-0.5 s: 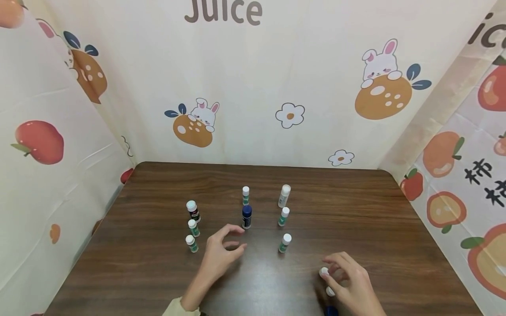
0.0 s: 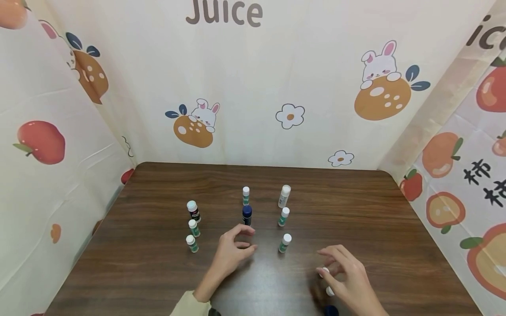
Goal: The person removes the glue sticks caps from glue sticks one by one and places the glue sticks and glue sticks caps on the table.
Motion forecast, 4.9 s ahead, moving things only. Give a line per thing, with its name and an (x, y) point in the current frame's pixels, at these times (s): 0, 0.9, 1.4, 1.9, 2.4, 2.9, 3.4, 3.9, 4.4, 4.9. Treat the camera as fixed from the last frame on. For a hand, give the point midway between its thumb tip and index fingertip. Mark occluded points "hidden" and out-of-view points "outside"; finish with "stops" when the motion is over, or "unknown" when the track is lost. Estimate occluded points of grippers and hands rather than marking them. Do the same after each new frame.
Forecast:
green glue stick: (284, 246) (284, 246) (284, 247) (286, 245) (281, 243) (277, 243) (276, 246) (274, 246) (271, 247) (264, 248)
white glue stick cap: (287, 238) (287, 238) (287, 239) (289, 239) (290, 240) (289, 241) (288, 243) (292, 242) (296, 244) (304, 246)
left hand: (255, 241) (277, 245) (285, 246) (289, 247) (287, 246) (284, 246) (283, 248) (280, 249) (276, 250) (268, 252)
right hand: (319, 265) (306, 253) (299, 248) (295, 244) (289, 243) (286, 247) (285, 249) (290, 247) (294, 251) (301, 252)

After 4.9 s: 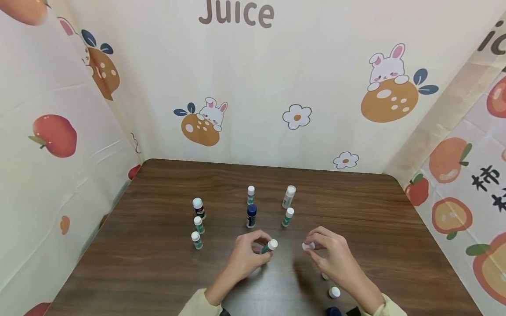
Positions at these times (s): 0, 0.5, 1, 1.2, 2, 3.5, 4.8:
green glue stick: (269, 247) (258, 249) (246, 250) (241, 250) (219, 252) (191, 259) hidden
white glue stick cap: (308, 246) (314, 250) (318, 253) (319, 253) (320, 256) (320, 260) (318, 262)
left hand: (273, 251) (262, 252) (249, 254) (243, 255) (220, 257) (193, 260) (225, 233)
right hand: (305, 252) (312, 255) (317, 257) (318, 257) (319, 262) (317, 265) (325, 260)

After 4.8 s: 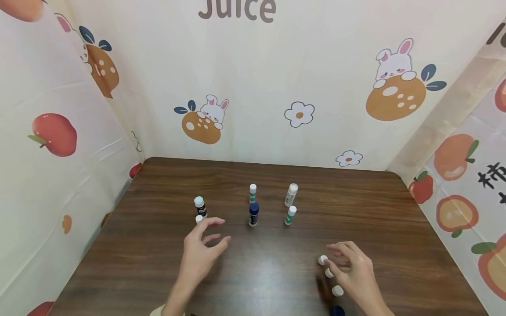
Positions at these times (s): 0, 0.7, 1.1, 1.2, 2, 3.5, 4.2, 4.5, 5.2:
dark blue glue stick: (253, 219) (253, 219) (253, 219) (253, 219) (253, 217) (254, 220) (252, 226) (250, 228) (249, 231)
dark blue glue stick cap: (254, 208) (254, 208) (254, 208) (254, 208) (254, 208) (258, 213) (262, 219) (262, 221) (264, 226)
left hand: (227, 232) (245, 224) (246, 222) (247, 221) (251, 218) (256, 222) (257, 226) (257, 228) (256, 231)
right hand: (328, 259) (325, 255) (321, 252) (320, 250) (307, 241) (295, 228) (276, 222) (269, 225) (261, 230)

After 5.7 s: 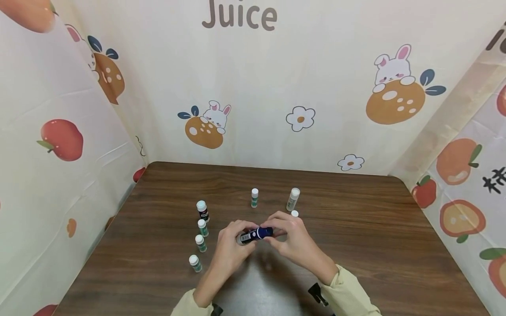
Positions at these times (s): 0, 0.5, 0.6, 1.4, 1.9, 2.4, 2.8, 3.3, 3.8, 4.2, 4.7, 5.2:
dark blue glue stick: (249, 236) (247, 237) (247, 237) (248, 240) (252, 237) (252, 230) (249, 224) (245, 220) (242, 216) (239, 214) stops
dark blue glue stick cap: (266, 232) (264, 234) (264, 234) (265, 237) (277, 234) (284, 236) (288, 238) (295, 240) (299, 247) (303, 252) (309, 261) (311, 274)
left hand: (257, 237) (255, 238) (256, 239) (256, 241) (254, 240) (252, 233) (249, 227) (245, 222) (242, 218) (239, 216) stops
right hand: (262, 236) (261, 239) (262, 239) (263, 241) (274, 238) (282, 241) (285, 242) (291, 244) (297, 252) (301, 257) (306, 266) (309, 281)

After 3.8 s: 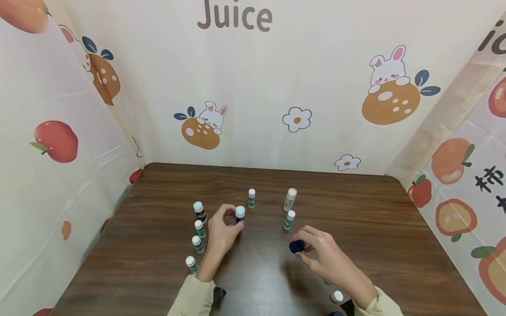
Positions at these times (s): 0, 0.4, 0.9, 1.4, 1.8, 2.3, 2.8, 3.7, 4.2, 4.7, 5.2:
dark blue glue stick cap: (296, 246) (301, 251) (306, 259) (309, 273) (309, 280) (311, 285) (313, 287) stops
left hand: (239, 218) (236, 216) (234, 214) (233, 213) (237, 207) (251, 207) (268, 212) (285, 219) (289, 219) stops
right hand: (295, 250) (299, 255) (304, 265) (307, 280) (306, 286) (308, 290) (311, 293) (309, 293) (308, 287) (308, 282) (312, 266)

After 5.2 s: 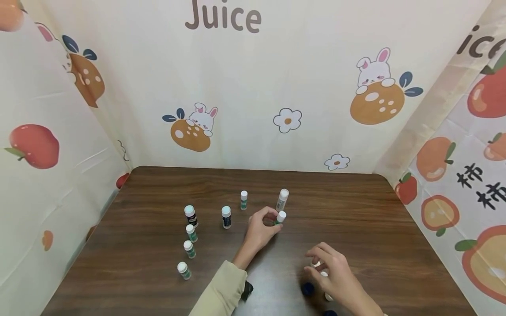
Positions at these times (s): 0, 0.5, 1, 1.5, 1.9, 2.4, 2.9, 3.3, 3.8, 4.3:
green glue stick: (277, 223) (275, 226) (271, 231) (268, 236) (269, 240) (264, 245) (260, 245) (252, 240) (243, 234) (231, 231)
white glue stick cap: (281, 216) (279, 221) (279, 226) (278, 232) (281, 237) (278, 243) (281, 242) (286, 241) (295, 238) (304, 236)
left hand: (281, 222) (278, 227) (276, 232) (274, 237) (275, 241) (272, 247) (264, 247) (255, 242) (243, 237) (232, 233)
right hand: (306, 266) (305, 254) (298, 243) (287, 238) (278, 243) (274, 249) (277, 248) (282, 246) (292, 243) (302, 242)

